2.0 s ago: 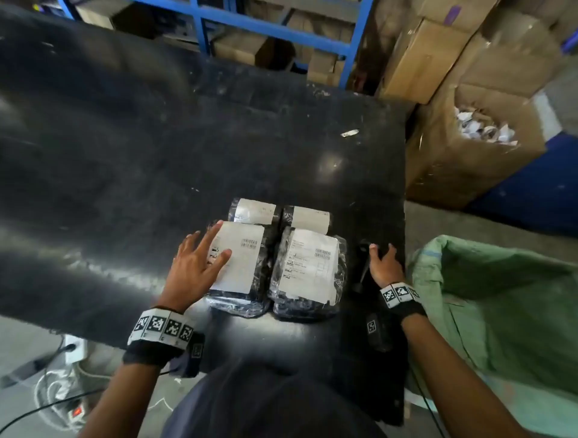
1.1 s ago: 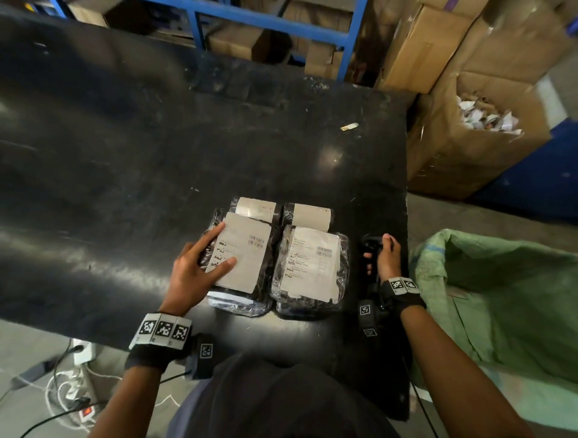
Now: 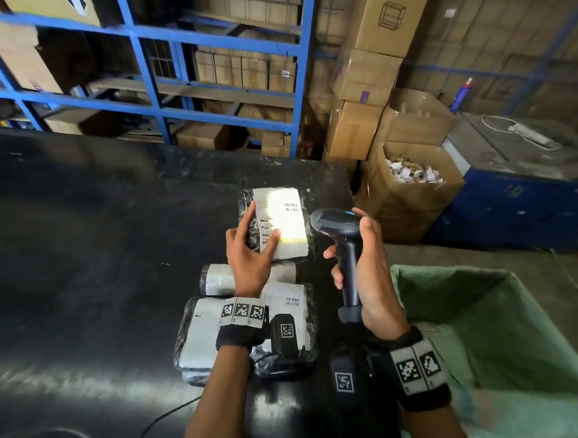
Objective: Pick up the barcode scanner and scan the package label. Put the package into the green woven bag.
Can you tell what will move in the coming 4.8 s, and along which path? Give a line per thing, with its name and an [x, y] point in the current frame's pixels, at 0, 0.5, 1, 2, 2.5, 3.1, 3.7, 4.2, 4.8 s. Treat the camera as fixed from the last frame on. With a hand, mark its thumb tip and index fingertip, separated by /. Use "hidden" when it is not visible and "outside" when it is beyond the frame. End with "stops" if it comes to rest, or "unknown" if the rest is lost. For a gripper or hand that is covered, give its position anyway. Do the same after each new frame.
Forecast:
black handheld barcode scanner: [345, 253] [349, 258] [355, 288] [344, 376] stops
flat black package with white label: [276, 223] [277, 230] [273, 235] [341, 255] [445, 271] [437, 331] [393, 337] [412, 340] [412, 340]
left hand: [278, 234]/[251, 206] [279, 238]/[254, 210] [274, 242]/[250, 214] [335, 259]/[312, 230] [422, 274]/[401, 245] [423, 345]/[404, 308] [417, 349]/[401, 308] [379, 311]/[365, 292] [279, 330]/[254, 289]
right hand: [364, 217]/[348, 207] [370, 223]/[349, 214] [363, 274]/[362, 264] [359, 261]/[366, 237] [456, 279]/[456, 254] [437, 316]/[431, 308] [400, 338]/[405, 321] [408, 271]/[404, 272] [338, 355]/[356, 338]

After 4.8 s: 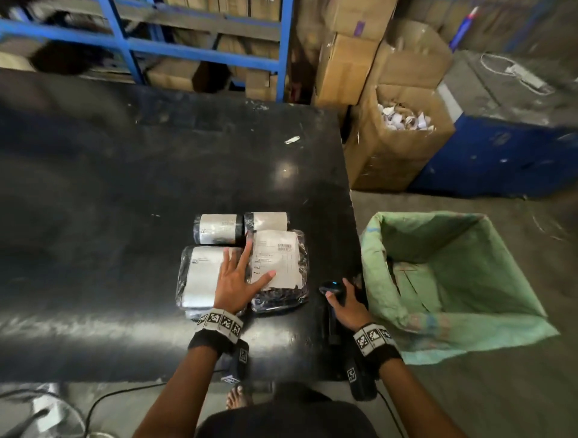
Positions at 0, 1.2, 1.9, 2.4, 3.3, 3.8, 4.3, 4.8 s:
black handheld barcode scanner: [331, 307] [348, 280] [368, 252] [365, 259] [323, 301] stops
flat black package with white label: [276, 262] [286, 256] [296, 234] [290, 243] [280, 265] [320, 238] [430, 237] [431, 265]
left hand: [274, 272]/[248, 237] [277, 255]/[257, 234] [292, 242]/[269, 218] [286, 248]/[262, 225] [270, 271]/[249, 245] [307, 242]/[290, 216] [400, 234]/[386, 218] [392, 270]/[381, 241]
right hand: [327, 292]/[343, 278] [355, 249]/[346, 255] [393, 219]/[363, 209] [384, 226]/[358, 216] [330, 266]/[335, 245] [338, 243]/[344, 219] [448, 237]/[454, 216] [439, 257]/[438, 245]

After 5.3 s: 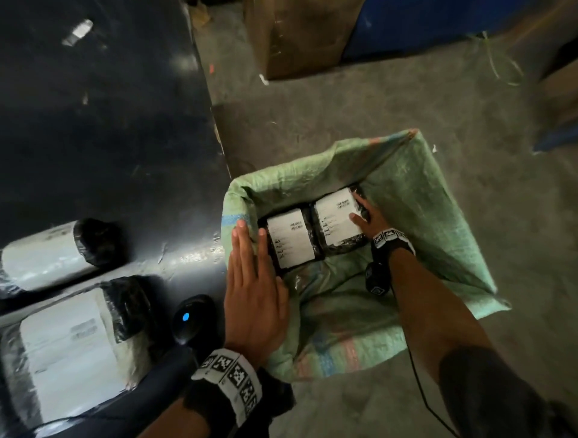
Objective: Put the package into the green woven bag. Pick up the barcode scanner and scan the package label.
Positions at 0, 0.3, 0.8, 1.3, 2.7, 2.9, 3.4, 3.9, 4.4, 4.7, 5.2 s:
black handheld barcode scanner: [196, 331] [196, 331] [196, 331] [196, 331] [185, 344] [118, 391] outside [150, 344] [205, 318] [206, 323] [206, 323]
flat black package with mostly blank label: outside outside outside outside outside outside outside outside outside outside [48, 377]
left hand: [275, 282]/[259, 234] [275, 281]/[260, 235] [287, 282]/[259, 233] outside outside outside outside outside outside outside [32, 394]/outside
right hand: [351, 217]/[352, 196] [349, 224]/[354, 199] [319, 211]/[319, 198] [160, 367]/[186, 312] [136, 366]/[138, 329] outside outside [93, 383]/[86, 342] [179, 326]/[190, 301] [66, 394]/[55, 340] [119, 365]/[119, 303]

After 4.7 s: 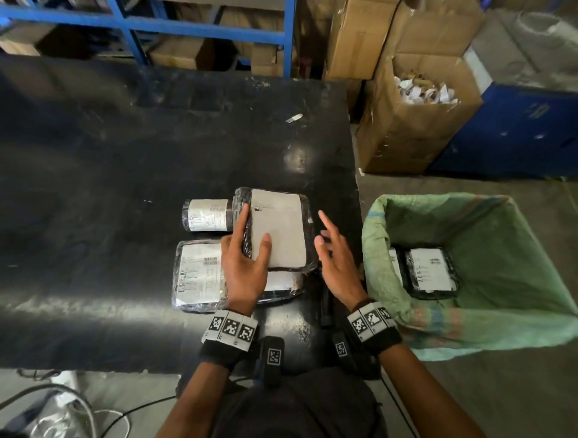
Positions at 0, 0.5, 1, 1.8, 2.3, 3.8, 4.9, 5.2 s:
black handheld barcode scanner: [325, 303] [325, 303] [325, 303] [325, 303] [325, 303] [326, 288] [352, 258] [354, 248]
flat black package with mostly blank label: [275, 229] [335, 214] [443, 255] [385, 256] [395, 262] stops
flat black package with white and beige label: [282, 282] [282, 282] [282, 282] [282, 282] [282, 282] [282, 282] [283, 246] [283, 232]
left hand: [268, 235]/[244, 207] [325, 220]/[305, 192] [409, 252]/[391, 226] [394, 265]/[386, 237] [396, 258]/[388, 238] [274, 273]/[246, 245] [279, 254]/[260, 227] [281, 242]/[258, 215]
right hand: [317, 238]/[321, 213] [358, 222]/[367, 196] [461, 249]/[457, 232] [395, 255]/[401, 246] [408, 241]/[409, 245] [322, 272]/[333, 259] [366, 231]/[352, 221] [377, 217]/[351, 208]

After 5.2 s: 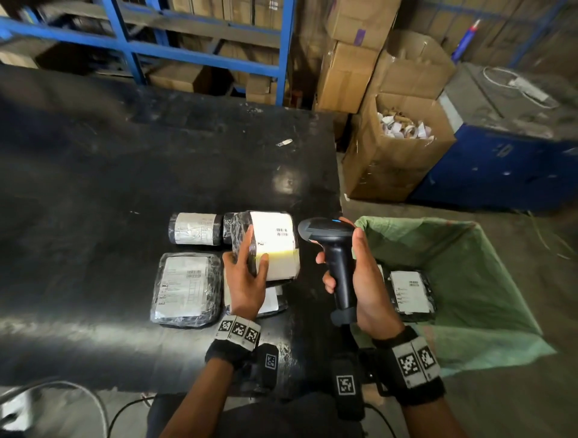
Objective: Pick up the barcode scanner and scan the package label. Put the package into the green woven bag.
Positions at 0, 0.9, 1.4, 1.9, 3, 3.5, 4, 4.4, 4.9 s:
black handheld barcode scanner: [336, 262] [320, 296] [317, 304] [317, 304] [317, 304] [317, 304] [317, 304] [317, 304] [322, 298]
flat black package with white and beige label: [268, 246] [260, 238] [289, 232] [336, 231] [424, 270] [410, 282] [416, 284] stops
left hand: [266, 255]/[246, 228] [253, 245]/[232, 220] [280, 237]/[264, 211] [325, 235]/[311, 206] [379, 275]/[366, 248] [376, 278]/[368, 249] [381, 269]/[371, 249] [269, 248]/[260, 228] [187, 303]/[159, 269]
right hand: [357, 231]/[333, 223] [324, 277]/[327, 274] [326, 241]/[332, 219] [353, 239]/[362, 214] [432, 265]/[430, 253] [425, 287]/[425, 272] [409, 232]/[408, 230] [323, 256]/[331, 246] [319, 281]/[328, 268]

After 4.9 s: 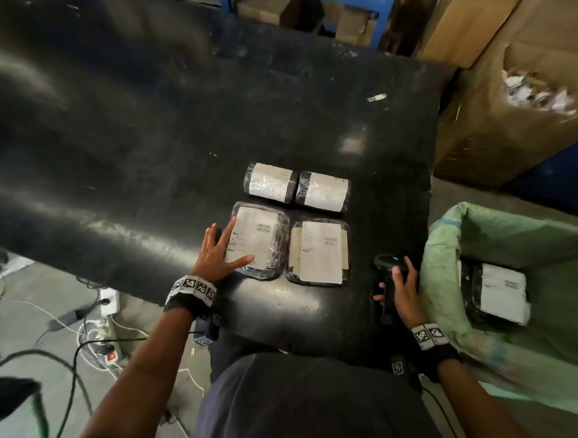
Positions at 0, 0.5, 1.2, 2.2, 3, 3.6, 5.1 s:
black handheld barcode scanner: [387, 283] [391, 284] [393, 270] [435, 223] [397, 246] [378, 273] [378, 273]
flat plastic-wrapped package with white label: [256, 239] [257, 240] [257, 236] [320, 192] [315, 196] [339, 201] [486, 278]
left hand: [255, 257]/[233, 217] [257, 267]/[237, 219] [249, 231]/[239, 210] [321, 202]/[302, 175] [311, 205]/[293, 176] [333, 205]/[319, 174] [462, 286]/[458, 249]
right hand: [393, 267]/[404, 254] [398, 259]/[398, 257] [409, 244]/[401, 242] [493, 187]/[453, 166] [422, 222]/[417, 215] [409, 230]/[424, 213] [513, 267]/[513, 255]

